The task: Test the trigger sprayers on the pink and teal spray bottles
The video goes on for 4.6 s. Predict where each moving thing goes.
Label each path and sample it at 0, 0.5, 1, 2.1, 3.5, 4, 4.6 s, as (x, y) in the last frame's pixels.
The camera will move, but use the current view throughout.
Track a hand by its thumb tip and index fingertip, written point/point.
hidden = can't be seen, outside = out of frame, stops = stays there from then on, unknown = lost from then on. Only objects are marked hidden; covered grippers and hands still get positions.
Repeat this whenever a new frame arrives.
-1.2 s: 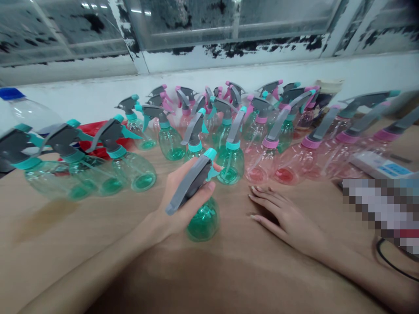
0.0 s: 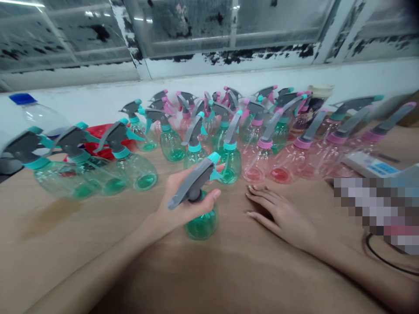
green spray bottle with teal collar: (197, 198) (194, 198) (158, 187) (164, 161) stops
pale green spray bottle with teal collar: (195, 152) (195, 152) (195, 152) (195, 158) (197, 208) (194, 196) (191, 191)
right hand: (251, 214)/(244, 195) (250, 213)/(244, 196) (243, 203)/(234, 200) (189, 167)/(199, 149) (192, 245)/(201, 200) (223, 226)/(221, 201) (226, 224)/(220, 203)

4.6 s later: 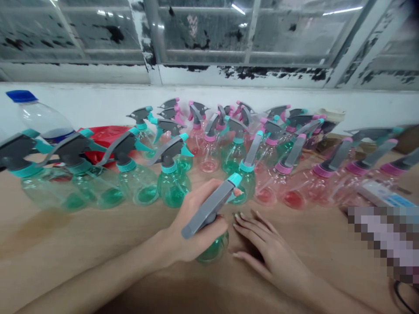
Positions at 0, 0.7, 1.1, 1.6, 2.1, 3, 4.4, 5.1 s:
pale green spray bottle with teal collar: (211, 222) (209, 207) (211, 207) (213, 204) (222, 212) stops
left hand: (223, 218)/(238, 201) (220, 205)/(235, 187) (222, 204)/(237, 183) (228, 200)/(238, 187) (236, 211)/(250, 192) (237, 210)/(252, 192) (237, 208)/(250, 191) (235, 207)/(241, 202)
right hand: (239, 254)/(232, 227) (239, 253)/(231, 229) (239, 254)/(232, 229) (239, 250)/(233, 227) (241, 245)/(233, 227) (246, 239)/(239, 223) stops

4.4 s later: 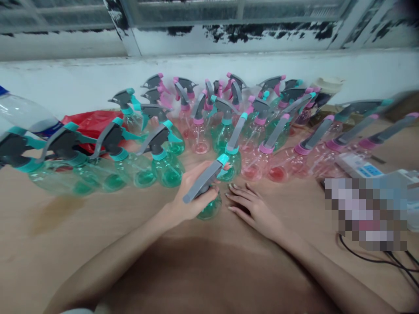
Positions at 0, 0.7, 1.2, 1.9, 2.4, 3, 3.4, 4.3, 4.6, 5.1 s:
pale green spray bottle with teal collar: (207, 190) (207, 191) (207, 191) (207, 191) (207, 188) (207, 189) (204, 189) (197, 162) stops
left hand: (218, 188)/(230, 173) (216, 187)/(221, 183) (216, 188)/(228, 170) (217, 189)/(228, 178) (216, 184)/(223, 172) (216, 182)/(222, 168) (215, 191)/(208, 161) (167, 205)/(171, 200) (168, 205)/(170, 200) (167, 201)/(168, 196)
right hand: (232, 208)/(225, 197) (232, 208)/(225, 197) (233, 208)/(225, 197) (233, 209)/(226, 198) (233, 208)/(225, 198) (216, 225)/(221, 191) (195, 214)/(208, 185) (193, 177)/(206, 155) (192, 177)/(207, 152) (233, 163)/(245, 157)

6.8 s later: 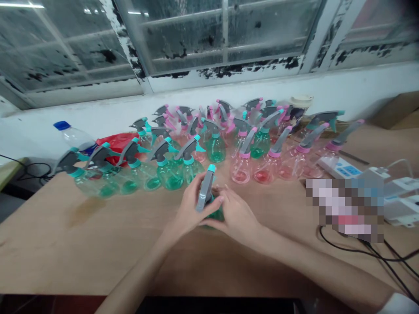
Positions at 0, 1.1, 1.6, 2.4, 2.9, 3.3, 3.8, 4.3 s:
green spray bottle with teal collar: (210, 197) (179, 218) (178, 217) (193, 196) (196, 193) stops
left hand: (221, 196)/(215, 175) (183, 217)/(189, 211) (184, 214)/(192, 197) (202, 192)/(208, 185) (205, 191)/(212, 179) (204, 191)/(210, 181) (205, 190)/(209, 182) (204, 189)/(210, 185)
right hand: (200, 221)/(208, 199) (236, 228)/(238, 206) (227, 244)/(223, 216) (216, 225)/(216, 196) (216, 218)/(215, 196) (217, 217)/(213, 201) stops

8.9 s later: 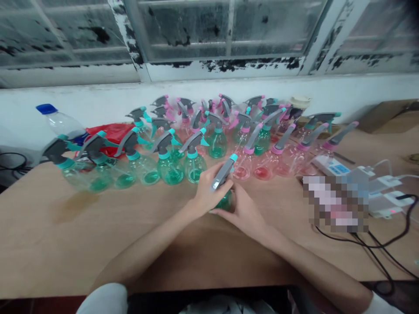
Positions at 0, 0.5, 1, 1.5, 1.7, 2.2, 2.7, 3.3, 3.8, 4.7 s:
green spray bottle with teal collar: (223, 185) (224, 181) (221, 164) (220, 158) stops
pink spray bottle with grey trigger: (246, 155) (246, 155) (246, 155) (246, 155) (246, 155) (246, 155) (246, 158) (241, 182) (206, 212) (202, 198)
left hand: (231, 178)/(234, 167) (198, 203)/(197, 191) (193, 217)/(195, 213) (213, 202)/(216, 200) (212, 198)/(215, 197) (229, 183)/(229, 183) (239, 180)/(238, 178) (240, 186)/(235, 166) (214, 204)/(217, 185) (207, 197)/(218, 185)
right hand: (213, 211)/(223, 178) (220, 195)/(229, 174) (219, 176)/(227, 162) (219, 170)/(227, 154) (221, 173)/(229, 154) (249, 163)/(257, 149) (242, 169)/(250, 156) (232, 199)/(241, 182) (200, 236)/(209, 207) (231, 221)/(230, 197)

